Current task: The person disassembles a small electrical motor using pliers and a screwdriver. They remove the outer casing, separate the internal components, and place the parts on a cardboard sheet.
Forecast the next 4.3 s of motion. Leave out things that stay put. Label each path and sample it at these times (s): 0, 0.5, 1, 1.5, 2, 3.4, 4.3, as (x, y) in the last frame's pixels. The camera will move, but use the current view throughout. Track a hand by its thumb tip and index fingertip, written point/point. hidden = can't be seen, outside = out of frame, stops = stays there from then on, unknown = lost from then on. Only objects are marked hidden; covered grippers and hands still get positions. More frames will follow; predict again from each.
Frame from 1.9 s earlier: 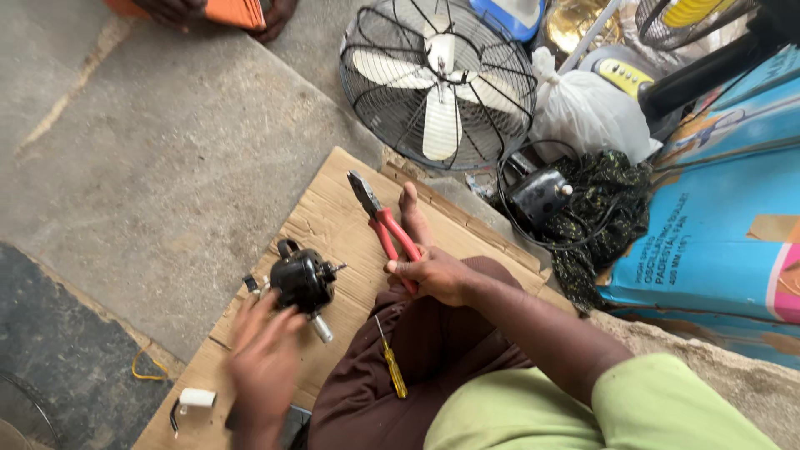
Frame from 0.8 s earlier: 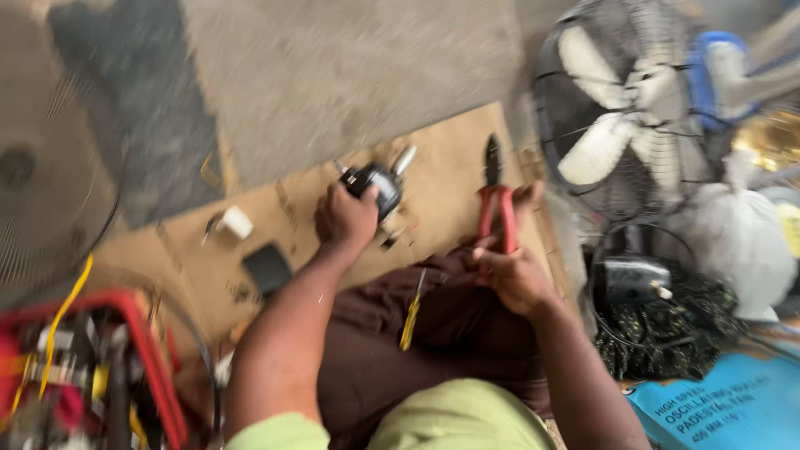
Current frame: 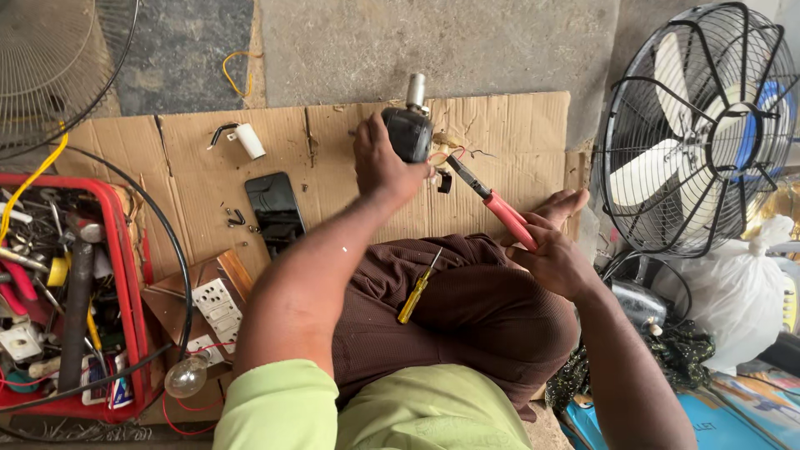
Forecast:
black electric fan motor: (406, 135) (413, 134) (419, 131) (424, 133) (424, 138) (432, 133) (381, 148)
red-handled pliers: (494, 201) (480, 195) (483, 188) (478, 201) (482, 209) (485, 201) (444, 215)
left hand: (433, 170)/(374, 107) (425, 175)/(384, 101) (422, 170)/(393, 97) (418, 175)/(403, 99) (414, 176)/(398, 104) (425, 173)/(412, 98) (367, 157)/(349, 139)
right hand: (507, 255)/(508, 227) (498, 249)/(495, 236) (500, 241)/(499, 233) (519, 274)/(500, 262) (520, 264)/(506, 263) (492, 258)/(499, 240) (472, 274)/(464, 247)

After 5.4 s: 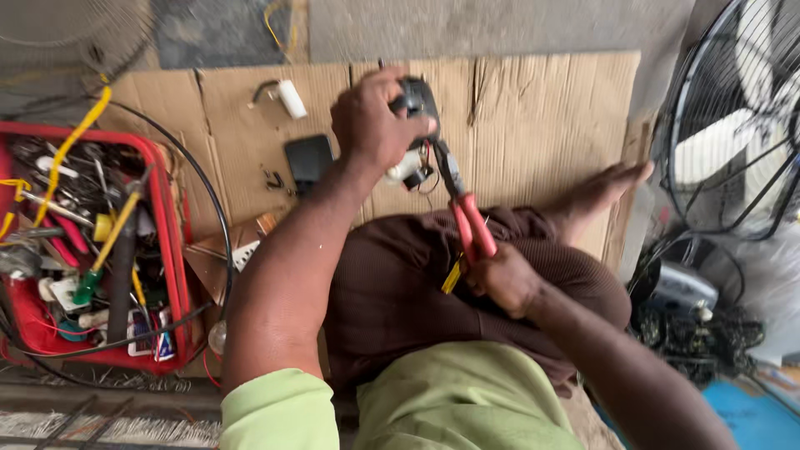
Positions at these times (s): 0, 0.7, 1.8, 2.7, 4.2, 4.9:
black electric fan motor: (412, 110) (397, 116) stops
red-handled pliers: (464, 204) (476, 185) (462, 192) (456, 195) (468, 197) (473, 186)
left hand: (426, 125)/(401, 98) (411, 118)/(382, 128) (405, 121)/(374, 126) (403, 124)/(376, 125) (409, 120)/(378, 126) (406, 119)/(380, 117)
right hand: (469, 273)/(466, 271) (499, 235)/(513, 209) (490, 261)/(466, 212) (497, 259)/(454, 218) (503, 243)/(469, 223) (501, 240)/(486, 204)

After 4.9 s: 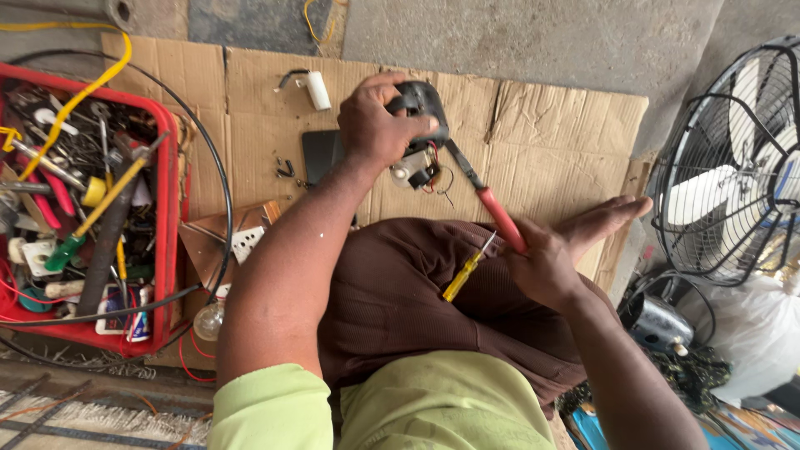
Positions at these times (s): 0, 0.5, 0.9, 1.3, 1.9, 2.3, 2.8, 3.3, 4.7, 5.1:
black electric fan motor: (420, 115) (460, 98) (423, 115) (422, 115) (424, 115) (445, 92) (477, 90) (482, 105) (496, 94) (515, 95)
red-handled pliers: (486, 196) (539, 183) (507, 210) (476, 210) (480, 201) (551, 194) (617, 222) (510, 218) (509, 216) (531, 204)
left hand: (433, 122)/(408, 117) (467, 102)/(449, 64) (438, 125)/(412, 107) (430, 126)/(409, 117) (438, 129)/(410, 120) (443, 69)/(437, 55) (498, 76)/(470, 55) (488, 92)/(443, 58) (499, 126)/(479, 52) (510, 120)/(501, 50)
right hand: (508, 252)/(496, 216) (556, 223)/(541, 216) (538, 285)/(517, 254) (520, 286)/(490, 259) (511, 268)/(489, 243) (564, 233)/(553, 225) (590, 246)/(576, 233) (526, 267)/(524, 253) (527, 288)/(515, 262) (556, 250)/(578, 200)

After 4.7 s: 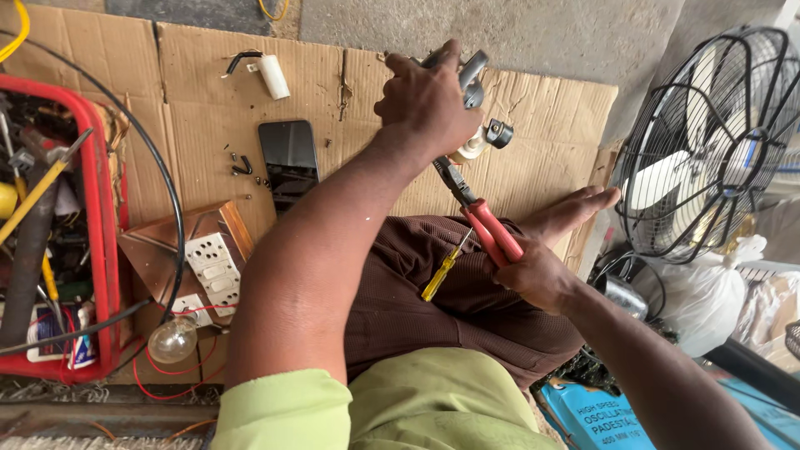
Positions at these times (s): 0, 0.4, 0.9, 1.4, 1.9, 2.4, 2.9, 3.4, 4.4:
black electric fan motor: (462, 85) (482, 86) (454, 84) (448, 82) (446, 77) (446, 85) (451, 65) (488, 98) (472, 101)
red-handled pliers: (476, 210) (498, 198) (475, 207) (469, 203) (480, 197) (468, 204) (514, 220) (535, 163) (513, 142)
left hand: (466, 120)/(444, 39) (476, 113)/(467, 37) (465, 102)/(431, 54) (461, 108)/(427, 37) (457, 103)/(423, 36) (460, 112)/(425, 44) (463, 91)/(434, 18) (497, 132)/(499, 55) (449, 81)/(437, 82)
right hand: (495, 282)/(483, 255) (522, 243)/(543, 195) (508, 257)/(484, 232) (508, 246)/(474, 231) (502, 253)/(500, 211) (506, 247)/(477, 224) (537, 265)/(539, 226) (523, 186)/(523, 178) (479, 133)/(481, 126)

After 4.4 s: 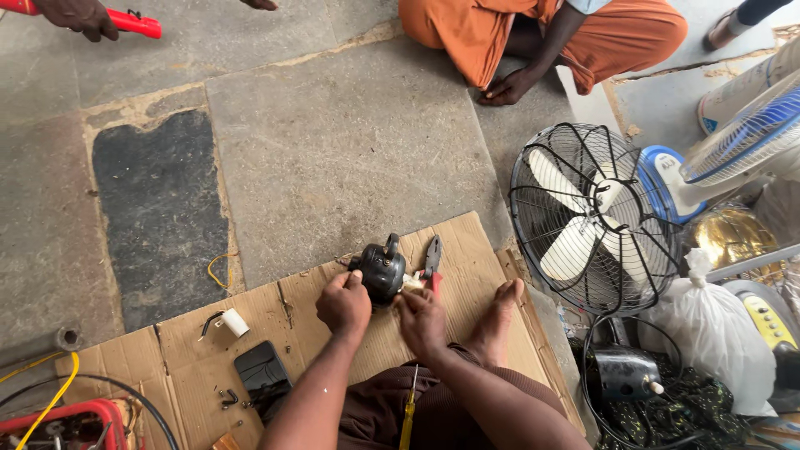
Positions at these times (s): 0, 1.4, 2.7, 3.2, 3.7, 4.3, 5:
black electric fan motor: (380, 271) (368, 300) (376, 279) (378, 284) (379, 288) stops
left hand: (356, 267)/(351, 270) (351, 299)/(353, 303) (359, 277)/(363, 278) (362, 281)/(369, 289) (367, 286)/(371, 297) (367, 293)/(371, 299) (365, 298)/(366, 296)
right hand: (394, 291)/(396, 284) (396, 280)/(398, 282) (404, 256)/(405, 255) (412, 272)/(415, 259) (414, 268)/(416, 265) (417, 272)/(421, 274) (441, 275)/(436, 262)

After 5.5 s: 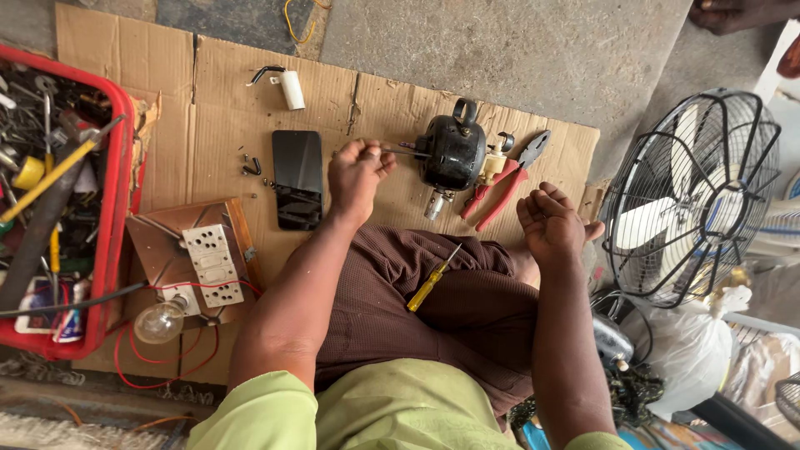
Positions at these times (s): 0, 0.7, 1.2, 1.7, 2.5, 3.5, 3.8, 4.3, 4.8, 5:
black electric fan motor: (454, 153) (454, 153) (454, 153) (454, 153) (454, 140) (448, 187) (451, 188) (441, 188) (435, 188) (434, 187)
long thin metal bolt: (401, 150) (401, 226) (309, 199) (231, 177) stops
left hand: (379, 146)/(383, 141) (403, 179)/(417, 184) (242, 141)/(242, 133) (282, 123)/(281, 115) (449, 161)/(448, 151) (441, 178)/(427, 162) (449, 155)/(440, 137) (440, 158)/(434, 149) (433, 161)/(426, 152) (432, 158)/(426, 151)
right hand: (542, 189)/(542, 179) (418, 218)/(412, 196) (519, 221)/(515, 212) (518, 178)/(505, 189) (492, 179)/(502, 159) (487, 204)/(491, 196) (474, 200)/(477, 199) (460, 203)/(459, 202) (455, 205)/(457, 199) (453, 207)/(451, 204)

